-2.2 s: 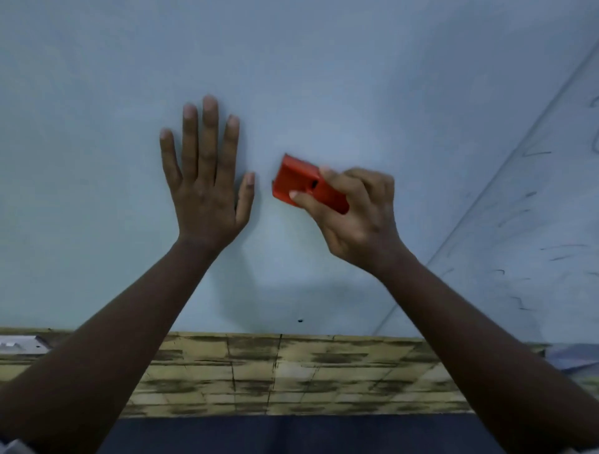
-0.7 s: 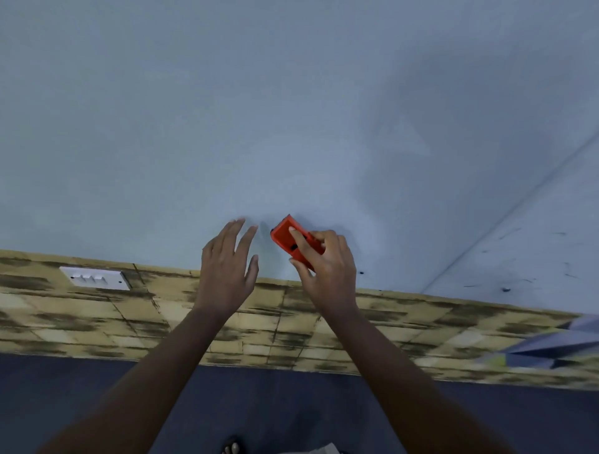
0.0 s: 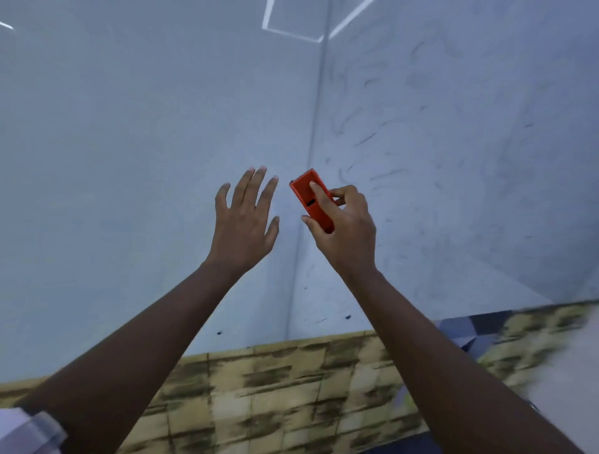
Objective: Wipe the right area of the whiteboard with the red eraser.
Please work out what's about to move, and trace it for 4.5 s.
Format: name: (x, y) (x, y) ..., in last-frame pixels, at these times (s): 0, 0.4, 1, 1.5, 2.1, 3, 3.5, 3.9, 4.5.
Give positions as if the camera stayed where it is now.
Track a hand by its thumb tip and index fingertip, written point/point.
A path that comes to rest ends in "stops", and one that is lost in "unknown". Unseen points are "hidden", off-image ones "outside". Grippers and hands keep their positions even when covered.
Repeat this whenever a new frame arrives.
red whiteboard eraser: (314, 200) (385, 91) outside outside outside outside outside outside outside
left hand: (274, 214)/(266, 177) (314, 98)/(314, 59) (345, 5)/outside outside outside outside outside outside outside
right hand: (308, 217)/(321, 183) (376, 112)/(397, 69) outside outside outside outside outside outside outside

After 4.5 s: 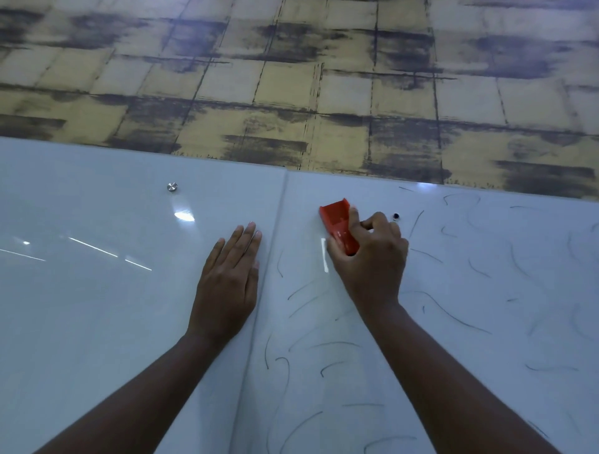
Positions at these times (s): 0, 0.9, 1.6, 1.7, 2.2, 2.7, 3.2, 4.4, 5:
red whiteboard eraser: (340, 227) (297, 289) (380, 295) (336, 310) (352, 343) (280, 410) (379, 416) outside outside
left hand: (249, 263)/(253, 232) (238, 291)/(242, 258) (227, 317)/(234, 278) (228, 317)/(233, 277) (222, 336)/(225, 296) (229, 362)/(221, 317) (220, 394)/(215, 349) outside/(195, 429) outside
right hand: (328, 239)/(353, 212) (294, 303)/(308, 263) (361, 311)/(385, 277) (327, 325)/(348, 287) (354, 359)/(373, 319) (278, 430)/(293, 377) (367, 430)/(397, 389) outside outside

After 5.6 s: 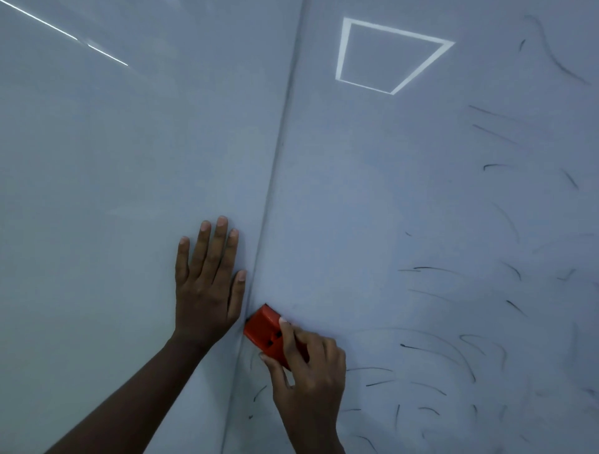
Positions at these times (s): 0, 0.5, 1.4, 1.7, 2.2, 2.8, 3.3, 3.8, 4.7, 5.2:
red whiteboard eraser: (274, 338) (296, 349) (313, 341) (261, 406) (348, 365) (269, 408) (309, 404) outside hidden hidden
left hand: (237, 266)/(226, 227) (239, 276)/(226, 238) (238, 281)/(224, 247) (236, 296)/(227, 264) (234, 322)/(227, 290) (235, 326)/(228, 295) (237, 334)/(228, 303) (240, 337)/(230, 306) stops
right hand: (268, 348)/(290, 318) (270, 354)/(307, 333) (292, 348)/(332, 326) (251, 424)/(272, 387) (332, 374)/(371, 360) (253, 427)/(278, 398) (291, 414)/(325, 392) outside/(251, 443) unknown

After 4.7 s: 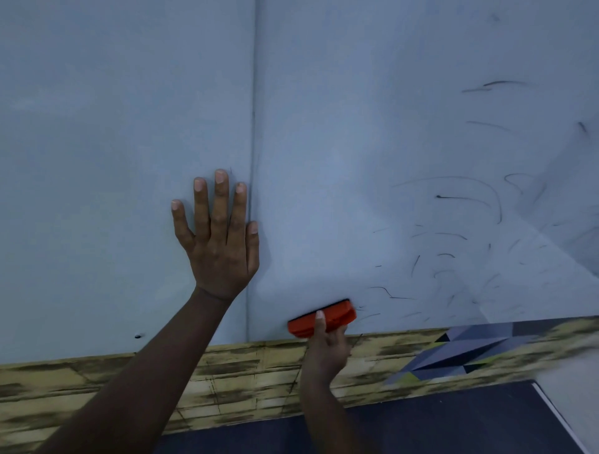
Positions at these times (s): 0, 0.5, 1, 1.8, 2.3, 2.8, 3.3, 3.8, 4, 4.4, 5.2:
red whiteboard eraser: hidden hidden (384, 317) (379, 330) (391, 289) (427, 291) (472, 255) (395, 265) (493, 217) (389, 242) (532, 171)
left hand: (245, 219)/(226, 182) (246, 221)/(227, 183) (246, 222)/(229, 184) (304, 260)/(300, 228) (305, 261)/(300, 230) (305, 265)/(301, 235) (311, 258)/(320, 226) (328, 173)/(336, 127) (329, 162)/(331, 112) (332, 165)/(336, 113) (330, 166)/(339, 115)

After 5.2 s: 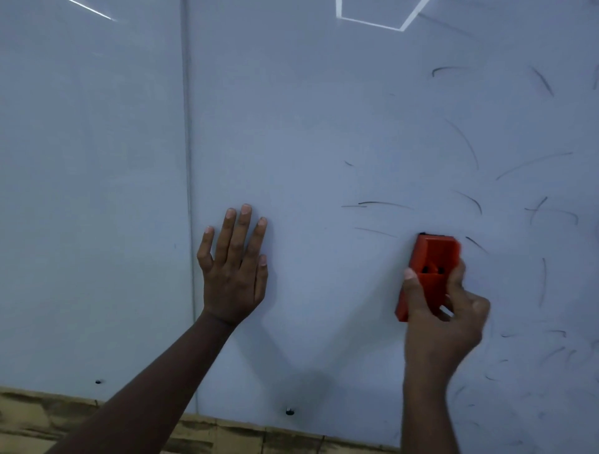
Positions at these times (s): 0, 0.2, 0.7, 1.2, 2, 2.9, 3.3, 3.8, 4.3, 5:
red whiteboard eraser: (430, 275) (329, 293) (375, 286) (428, 339) (378, 220) (388, 135) (513, 35) (345, 126) outside outside
left hand: (256, 252)/(254, 216) (256, 252)/(254, 216) (257, 253)/(254, 217) (258, 254)/(253, 218) (260, 256)/(256, 219) (265, 78)/(247, 2) (265, 75)/outside (265, 77)/outside (264, 63)/outside outside
right hand: (408, 275)/(454, 260) (314, 307)/(348, 273) (362, 296)/(404, 267) (433, 329)/(458, 328) (358, 233)/(400, 197) (382, 151)/(411, 85) (465, 66)/outside (344, 138)/(355, 82) outside outside

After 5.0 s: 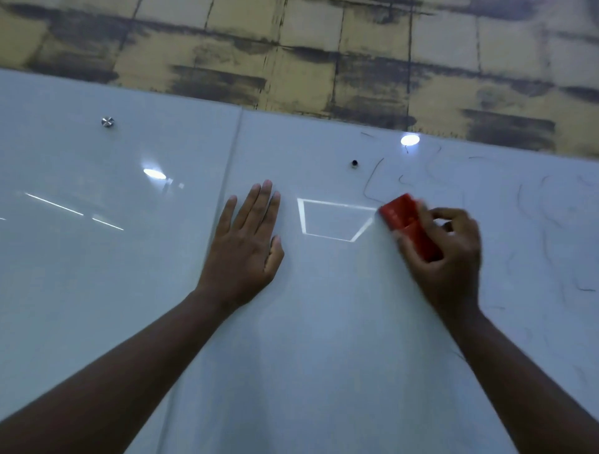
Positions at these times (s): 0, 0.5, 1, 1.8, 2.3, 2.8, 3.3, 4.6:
red whiteboard eraser: (411, 227) (342, 204) (398, 186) (387, 138) (457, 162) (501, 164) (465, 206) (449, 316)
left hand: (271, 235)/(268, 192) (274, 234)/(270, 190) (307, 187)/(302, 151) (308, 187)/(298, 150) (326, 201)/(311, 164) (377, 222)/(370, 183) (378, 228)/(370, 185) (373, 294)/(366, 247)
right hand: (407, 230)/(426, 200) (335, 210)/(360, 178) (387, 195)/(418, 166) (381, 144)/(409, 115) (437, 168)/(471, 149) (491, 168)/(529, 152) (452, 216)/(481, 186) (447, 334)/(460, 286)

